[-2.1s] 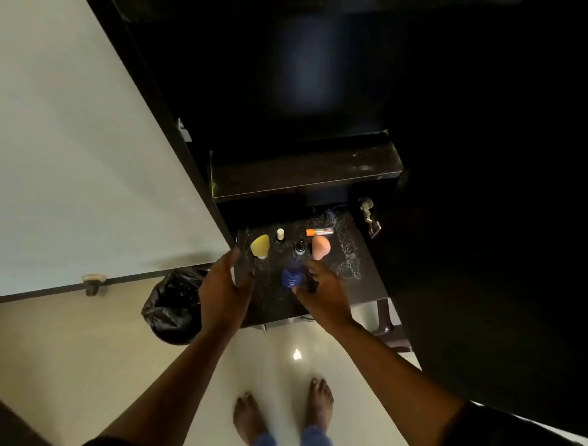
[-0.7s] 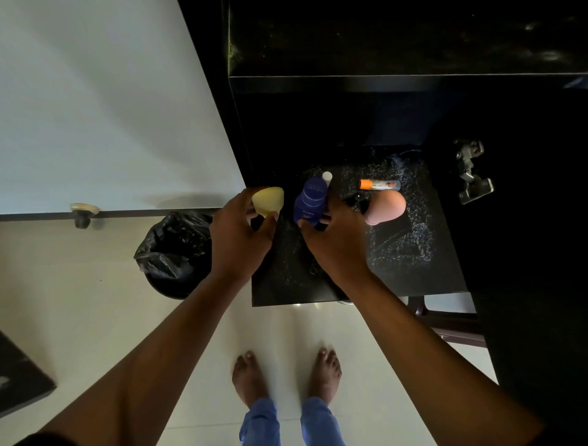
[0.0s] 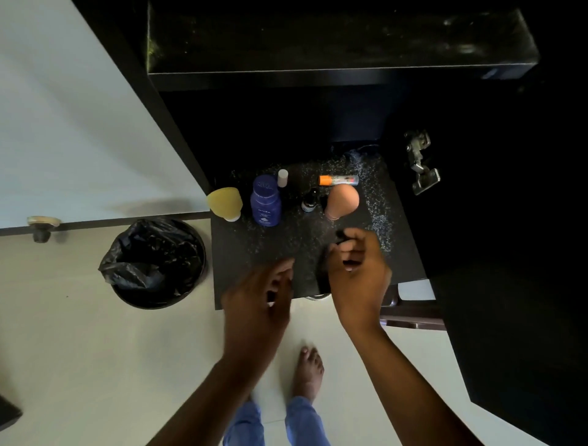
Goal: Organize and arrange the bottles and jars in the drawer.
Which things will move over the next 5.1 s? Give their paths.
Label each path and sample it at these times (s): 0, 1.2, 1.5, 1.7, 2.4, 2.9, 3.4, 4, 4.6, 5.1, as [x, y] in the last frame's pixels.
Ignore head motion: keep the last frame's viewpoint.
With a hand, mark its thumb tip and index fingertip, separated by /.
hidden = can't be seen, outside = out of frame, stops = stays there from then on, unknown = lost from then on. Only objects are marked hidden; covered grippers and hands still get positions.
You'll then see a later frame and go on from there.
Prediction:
peach-pink tube: [342, 201] [333, 223] [294, 237] [278, 237] [276, 242] stops
small dark dropper bottle: [310, 200] [291, 251] [246, 252] [233, 245] [237, 240] stops
dark nail polish bottle with white cap: [282, 181] [282, 181] [282, 181] [282, 181] [282, 181] hidden hidden hidden [312, 278] [241, 283]
orange lip balm stick: [339, 180] [339, 180] [339, 180] [339, 180] [339, 180] [339, 180] [332, 184] [358, 203] [354, 271] [285, 281]
left hand: [286, 276]/[290, 258] [294, 252]/[292, 235] [253, 253]/[251, 237] [237, 247]/[239, 231] [314, 292]/[311, 296] [321, 175]/[323, 173] [301, 166]/[298, 148] [319, 168]/[333, 151] [316, 283]/[328, 248] [245, 283]/[246, 250]
right hand: [333, 247]/[344, 233] [323, 240]/[334, 227] [287, 250]/[298, 234] [273, 249]/[282, 232] [331, 241]/[329, 220] [338, 205]/[332, 179] [345, 194]/[333, 174] [353, 205]/[354, 190] [339, 276]/[346, 260] [276, 281]/[277, 273]

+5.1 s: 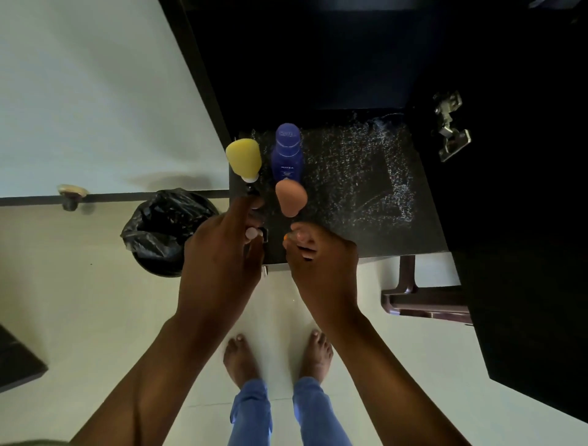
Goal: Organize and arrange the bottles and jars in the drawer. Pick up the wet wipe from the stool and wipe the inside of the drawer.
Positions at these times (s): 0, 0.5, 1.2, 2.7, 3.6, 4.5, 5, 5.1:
dark nail polish bottle with white cap: [255, 235] [250, 221] [255, 222] stops
orange lip balm stick: [300, 238] [278, 222] [286, 224] stops
left hand: [260, 235]/[263, 201] [259, 214]/[255, 188] [256, 220]/[255, 198] unknown
right hand: [291, 239]/[291, 232] [271, 224]/[274, 222] [280, 224]/[285, 228] unknown

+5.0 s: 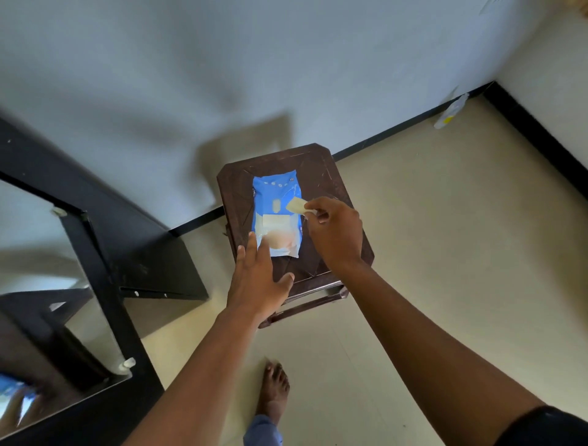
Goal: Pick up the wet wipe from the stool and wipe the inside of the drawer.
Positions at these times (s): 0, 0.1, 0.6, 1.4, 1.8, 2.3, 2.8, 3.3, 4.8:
white folded wet wipe: [299, 206] [304, 209] [316, 350] hidden hidden outside outside outside [12, 186]
left hand: [290, 272]/[262, 235] [299, 263]/[270, 225] [297, 370]/[308, 274] unknown
right hand: [308, 212]/[306, 206] [315, 216]/[313, 210] [346, 338]/[338, 323] unknown

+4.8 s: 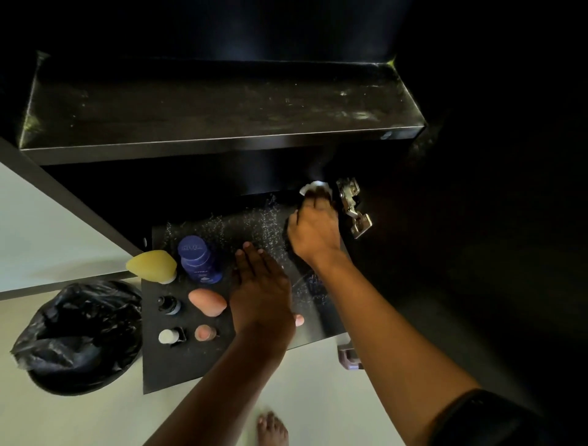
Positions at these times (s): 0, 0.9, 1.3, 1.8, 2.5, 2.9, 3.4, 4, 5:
white folded wet wipe: [315, 189] [282, 237] [261, 210] [304, 216] [289, 255] [319, 257] [329, 272] [313, 314] [260, 228]
left hand: [301, 315]/[257, 245] [327, 379]/[272, 309] [312, 382]/[271, 318] [316, 382]/[272, 317] [307, 406]/[271, 330] [298, 399]/[268, 328] [292, 397]/[269, 330] [287, 392]/[269, 330] outside/[246, 372]
right hand: [295, 212]/[314, 192] [280, 267]/[277, 236] [257, 240]/[258, 211] [285, 246]/[298, 219] [277, 290]/[283, 258] [298, 287]/[310, 259] [305, 306]/[321, 273] [297, 364]/[307, 321] [253, 259]/[258, 232]

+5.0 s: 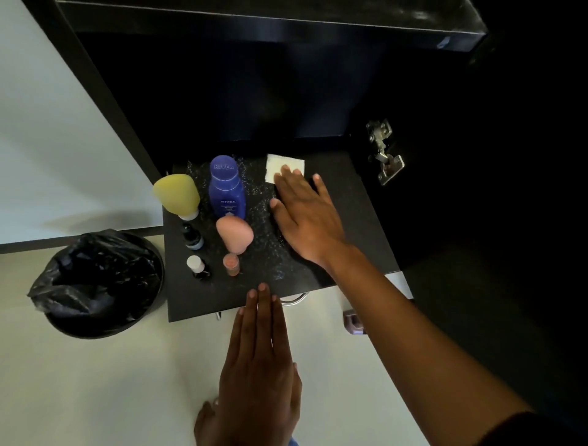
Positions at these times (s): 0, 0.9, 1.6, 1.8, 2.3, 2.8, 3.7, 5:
white folded wet wipe: [284, 169] [305, 225] [262, 159] [277, 214] [315, 190] [352, 202] [315, 191] [278, 157]
left hand: [289, 388]/[267, 312] [275, 369]/[262, 308] [277, 360]/[260, 307] [271, 355]/[258, 300] [270, 355]/[258, 301] [270, 351]/[260, 296] [313, 303]/[289, 251] [322, 329]/[297, 277]
right hand: [277, 200]/[281, 176] [302, 267]/[303, 234] [263, 184]/[260, 163] [280, 254]/[276, 222] [306, 223]/[308, 198] [331, 236]/[347, 207] [329, 228]/[311, 199] [294, 189]/[276, 158]

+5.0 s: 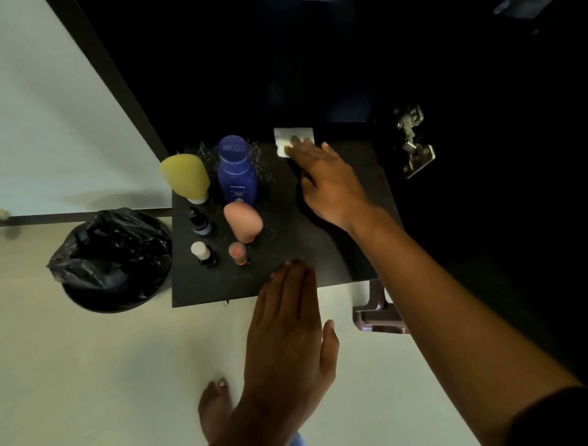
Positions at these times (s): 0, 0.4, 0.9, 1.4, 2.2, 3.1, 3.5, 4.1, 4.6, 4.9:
small dark dropper bottle: [200, 223] [200, 223] [200, 223] [200, 223] [200, 223] [200, 223] [200, 223] [200, 223] [200, 223] [200, 207]
dark nail polish bottle with white cap: [204, 254] [204, 254] [204, 254] [204, 254] [237, 258] [329, 144] [327, 140] stops
orange lip balm stick: [239, 253] [239, 253] [239, 253] [237, 254] [281, 248] [363, 137] [359, 141] stops
white folded wet wipe: [294, 142] [280, 260] [263, 271] [256, 273] stops
left hand: [330, 328]/[306, 271] [286, 334]/[266, 291] [261, 343]/[244, 306] [212, 272]/[187, 246] [240, 269]/[233, 256] [326, 162]/[322, 149] [327, 152]/[320, 142] [336, 212]/[335, 190] [204, 248]/[202, 246] [214, 216]/[191, 210]
right hand: [310, 177]/[293, 142] [306, 313]/[283, 272] [273, 318]/[261, 287] [235, 268]/[261, 246] [270, 253]/[282, 241] [358, 142]/[362, 135] [355, 144]/[359, 145] [343, 225]/[359, 199] [245, 250]/[273, 215] [235, 241]/[260, 214]

